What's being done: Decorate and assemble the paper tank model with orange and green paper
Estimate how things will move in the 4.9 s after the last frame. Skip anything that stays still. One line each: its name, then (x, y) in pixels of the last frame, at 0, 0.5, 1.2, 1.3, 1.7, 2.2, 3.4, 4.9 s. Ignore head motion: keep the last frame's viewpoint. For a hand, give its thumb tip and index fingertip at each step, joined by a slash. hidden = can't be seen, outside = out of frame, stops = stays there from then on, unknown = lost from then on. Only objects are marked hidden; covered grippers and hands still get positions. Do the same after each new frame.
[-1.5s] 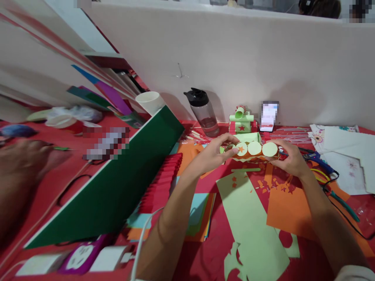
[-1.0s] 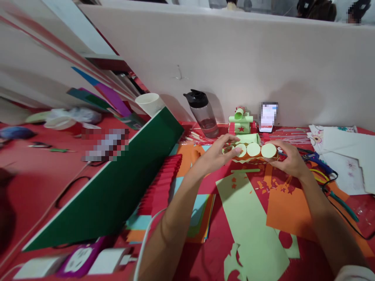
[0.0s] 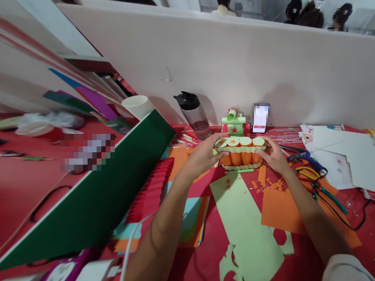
small orange paper star: (229, 181) (229, 181) (229, 181) (229, 181) hidden hidden (254, 164) (256, 161)
left hand: (229, 151)/(228, 137) (227, 147)/(226, 134) (233, 170)/(235, 170) (232, 179)/(233, 179) (225, 183)/(227, 183) (225, 184)/(228, 183) (249, 163)/(256, 166) (255, 161)/(252, 163)
right hand: (255, 150)/(256, 138) (258, 148)/(259, 136) (259, 155)/(257, 136) (259, 155)/(257, 137) (266, 149)/(267, 131) (272, 145)/(273, 130) (256, 167)/(251, 156) (258, 164)/(255, 154)

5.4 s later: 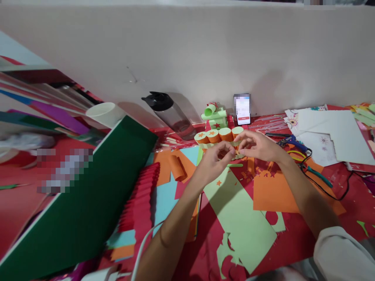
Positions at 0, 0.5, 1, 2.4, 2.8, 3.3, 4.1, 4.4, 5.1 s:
right hand: (240, 153)/(236, 144) (239, 151)/(236, 143) (239, 152)/(234, 144) (237, 150)/(234, 146) (235, 156)/(234, 150) stops

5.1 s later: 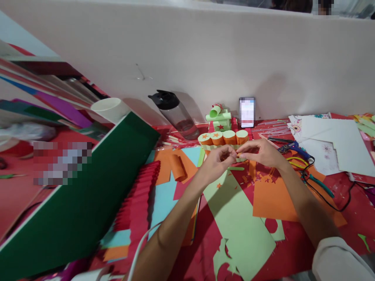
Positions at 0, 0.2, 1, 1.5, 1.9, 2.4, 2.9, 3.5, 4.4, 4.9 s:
small orange paper star: (238, 155) (238, 154) (239, 154) (242, 157) (242, 157) (242, 157) (243, 158) (287, 160) (283, 163) (267, 155)
blue hot glue gun: (297, 149) (297, 149) (297, 149) (297, 149) (301, 145) (303, 141) (300, 139) (307, 140) (319, 130) (341, 126)
left hand: (236, 158)/(235, 160) (237, 158)/(234, 160) (236, 158)/(235, 159) (240, 159)/(237, 161) (239, 160)/(236, 162) (239, 160)/(237, 162) (242, 159)/(237, 162) (283, 167)/(284, 169) (278, 166)/(278, 167) (265, 156)/(261, 160)
right hand: (239, 156)/(235, 154) (240, 156)/(236, 153) (250, 150)/(245, 144) (295, 153)/(307, 156) (293, 153)/(303, 155) (295, 149)/(303, 149) (297, 147)/(301, 148) (296, 147)/(300, 151) (300, 137)/(302, 139) (305, 139)/(303, 134)

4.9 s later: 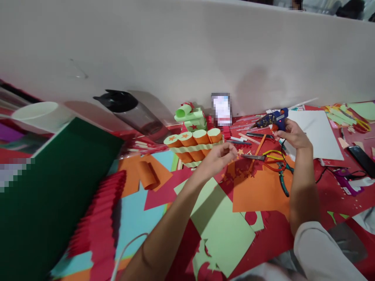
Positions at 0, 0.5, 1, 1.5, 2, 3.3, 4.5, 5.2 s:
small orange paper star: (240, 152) (210, 146) (206, 146) (207, 148) stops
blue hot glue gun: (275, 119) (215, 130) (137, 151) (160, 151) (172, 151) (195, 149) (206, 147) (214, 147)
left hand: (238, 153)/(234, 157) (208, 147)/(204, 151) (203, 148)/(200, 152) (205, 148)/(202, 153) stops
right hand: (275, 133)/(275, 128) (255, 139)/(258, 136) (231, 152)/(245, 150) stops

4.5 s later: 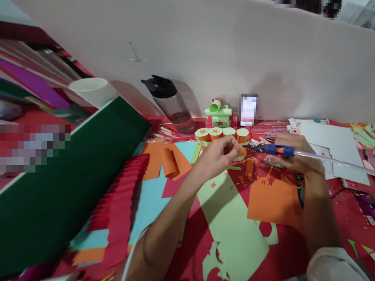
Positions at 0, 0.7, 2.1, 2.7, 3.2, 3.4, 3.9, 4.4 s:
orange and green paper tank base: (224, 139) (224, 139) (224, 139) (224, 139) (224, 139) (224, 139) (224, 139) (228, 146)
small orange paper star: (243, 148) (241, 147) (238, 146) (229, 139) (230, 139) (229, 140) (229, 138) (218, 134)
blue hot glue gun: (274, 150) (273, 151) (304, 143) (324, 116) (290, 143) (290, 144) (290, 147) (296, 147)
left hand: (239, 150)/(236, 153) (237, 148)/(234, 152) (236, 145)/(232, 149) (228, 140)/(222, 143) (228, 141)/(221, 143) (229, 142)/(221, 143) (228, 141)/(221, 143) (218, 137)/(212, 139)
right hand: (265, 156)/(280, 156) (264, 157)/(279, 158) (309, 151)/(292, 147) (315, 139)/(320, 130) (293, 153)/(292, 149) unknown

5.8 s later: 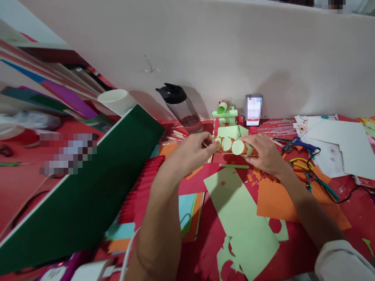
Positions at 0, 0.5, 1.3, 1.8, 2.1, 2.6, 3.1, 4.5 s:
orange and green paper tank base: (230, 143) (230, 143) (232, 144) (241, 138) (243, 138) (243, 137) (243, 137) (238, 139)
small orange paper star: (220, 145) (220, 146) (227, 147) (238, 136) hidden hidden hidden (243, 131)
left hand: (217, 146)/(212, 150) (217, 150)/(212, 152) (225, 148)/(221, 153) (228, 142)/(234, 134) (233, 148)/(240, 135) (237, 150)/(242, 134) (237, 151)/(240, 132) (222, 171)/(217, 174)
right hand: (245, 153)/(237, 143) (243, 155)/(236, 144) (243, 156)/(234, 146) (251, 147)/(250, 133) (252, 147)/(252, 133) (251, 147)/(253, 133) (251, 147)/(253, 132) (251, 142)/(254, 131)

